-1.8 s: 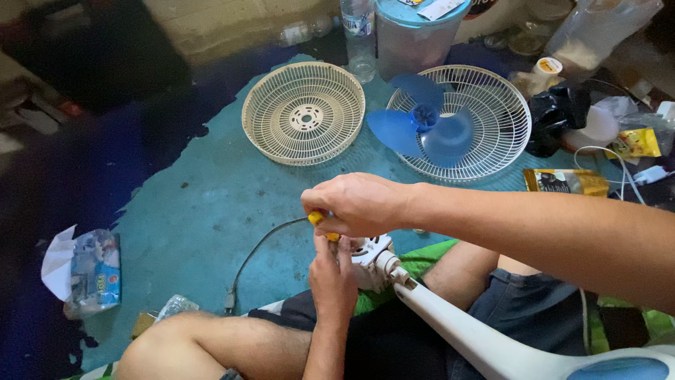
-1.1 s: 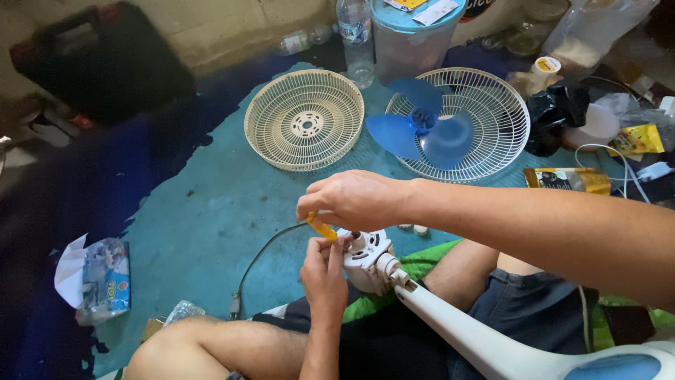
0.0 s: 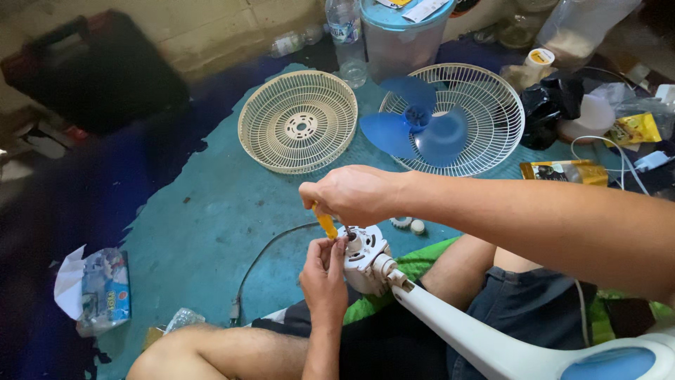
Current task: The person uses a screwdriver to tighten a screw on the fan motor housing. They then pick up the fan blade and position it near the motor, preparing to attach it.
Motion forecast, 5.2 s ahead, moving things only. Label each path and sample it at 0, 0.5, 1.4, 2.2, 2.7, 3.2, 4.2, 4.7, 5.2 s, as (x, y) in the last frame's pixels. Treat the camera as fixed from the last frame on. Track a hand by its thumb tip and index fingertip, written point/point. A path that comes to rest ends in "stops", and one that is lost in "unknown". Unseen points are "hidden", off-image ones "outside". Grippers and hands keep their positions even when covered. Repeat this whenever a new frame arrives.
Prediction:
right hand: (334, 219)/(314, 205) (305, 231)/(317, 211) (319, 227)/(305, 218) (321, 221)/(306, 215) (305, 227)/(327, 210) (316, 229)/(312, 217) (313, 234)/(328, 213) (318, 239)/(317, 221) (322, 239)/(341, 221)

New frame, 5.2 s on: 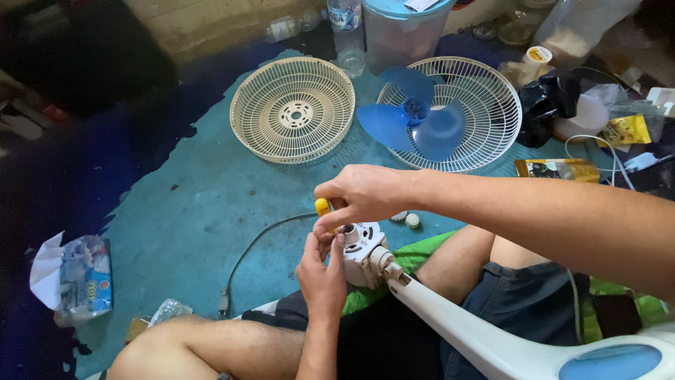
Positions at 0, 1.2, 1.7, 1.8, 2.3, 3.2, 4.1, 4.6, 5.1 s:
yellow-handled screwdriver: (325, 213) (330, 219) (329, 212) (328, 212) (330, 217) (337, 221) stops
white fan motor with stand: (364, 252) (362, 255) (364, 254) (365, 255) (364, 248) (366, 248) (341, 271) (341, 266) (345, 263)
left hand: (340, 236)/(335, 234) (337, 236)/(337, 234) (336, 236)/(338, 229) (336, 236)/(339, 230) (338, 236)/(338, 232) (337, 234)/(345, 234) (338, 273)/(323, 258) (339, 271)/(319, 257) (343, 267)/(326, 248)
right hand: (320, 231)/(339, 212) (347, 224)/(342, 217) (334, 230)/(313, 203) (330, 233)/(328, 214) (366, 211)/(348, 200) (368, 206)/(366, 218) (372, 187)/(370, 182) (365, 246)/(349, 236) (349, 238)/(344, 235)

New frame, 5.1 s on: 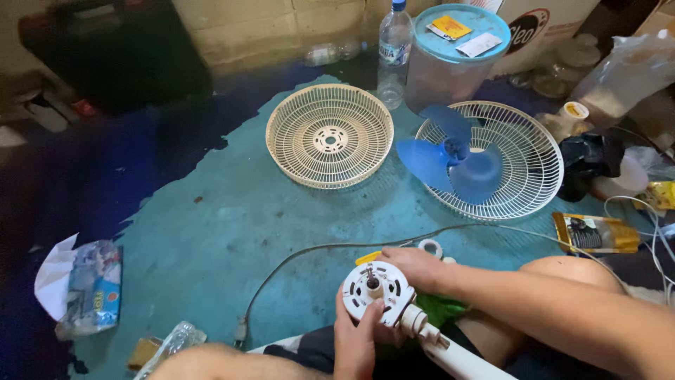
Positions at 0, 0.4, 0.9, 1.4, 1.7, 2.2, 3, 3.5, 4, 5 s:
yellow-handled screwdriver: (371, 256) (371, 256) (371, 256) (371, 256) (371, 256) (371, 256) (390, 190) (400, 199) (387, 211) (377, 225)
white fan motor with stand: (380, 299) (385, 296) stops
left hand: (378, 303)/(358, 279) (381, 302)/(367, 278) (361, 260)/(355, 246) (357, 258)/(350, 252) (359, 262)/(357, 256) (367, 271)/(364, 265) stops
right hand: (381, 270)/(375, 267) (388, 239)/(382, 234) (369, 253)/(368, 248) (360, 251)/(359, 253) (386, 232)/(382, 234) (406, 267)/(400, 255) (397, 225)/(392, 216) (392, 233)/(386, 208) (379, 227)/(378, 211) (369, 238)/(368, 232)

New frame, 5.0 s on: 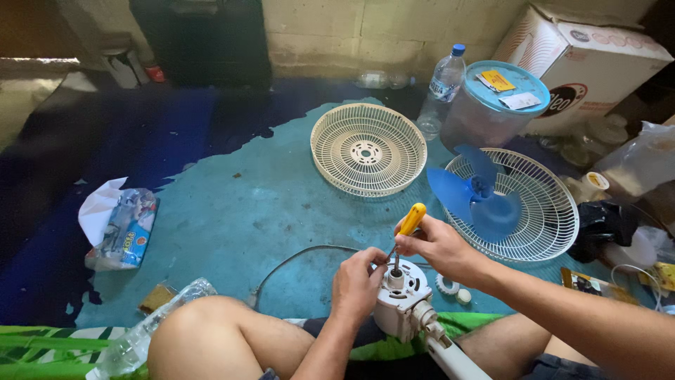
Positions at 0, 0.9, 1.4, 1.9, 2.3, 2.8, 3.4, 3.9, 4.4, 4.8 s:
yellow-handled screwdriver: (407, 227) (398, 234) (392, 233) stops
left hand: (386, 266)/(384, 259) (386, 268)/(384, 261) (387, 269)/(386, 261) (385, 272)/(387, 262) (384, 273)/(388, 261) (380, 265)/(385, 252) (392, 251)/(388, 242) (393, 258)/(391, 254) stops
right hand: (397, 237)/(395, 232) (396, 228)/(400, 213) (387, 224)/(389, 206) (386, 224)/(388, 208) (385, 225)/(387, 210) (383, 229)/(388, 214) (386, 230)/(387, 210) (388, 229)/(404, 220) (385, 229)/(405, 221) (392, 225)/(391, 212)

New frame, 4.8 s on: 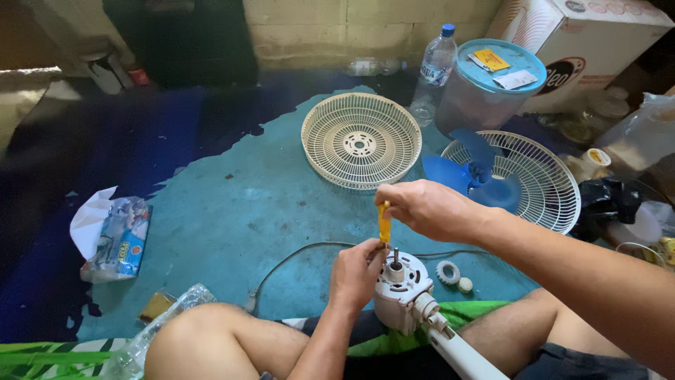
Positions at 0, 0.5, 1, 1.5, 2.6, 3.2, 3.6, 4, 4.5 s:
right hand: (384, 217)/(381, 204) (389, 218)/(378, 209) (389, 215)/(385, 205) (380, 220)/(382, 208) (388, 219)/(382, 209) (385, 215)/(394, 205) (390, 217)/(384, 207) (383, 218)/(400, 207) (383, 216)/(402, 207)

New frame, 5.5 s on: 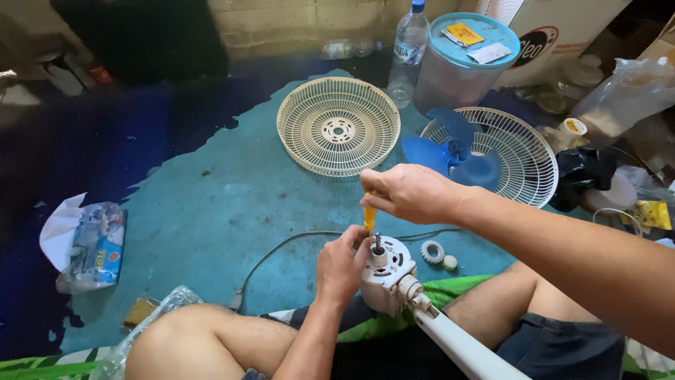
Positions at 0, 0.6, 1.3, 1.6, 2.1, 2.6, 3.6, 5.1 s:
right hand: (363, 203)/(374, 193) (361, 208)/(378, 194) (363, 212)/(376, 196) (366, 208)/(376, 196) (363, 210)/(376, 197) (362, 212)/(375, 199) (372, 206)/(371, 197) (360, 209)/(386, 206)

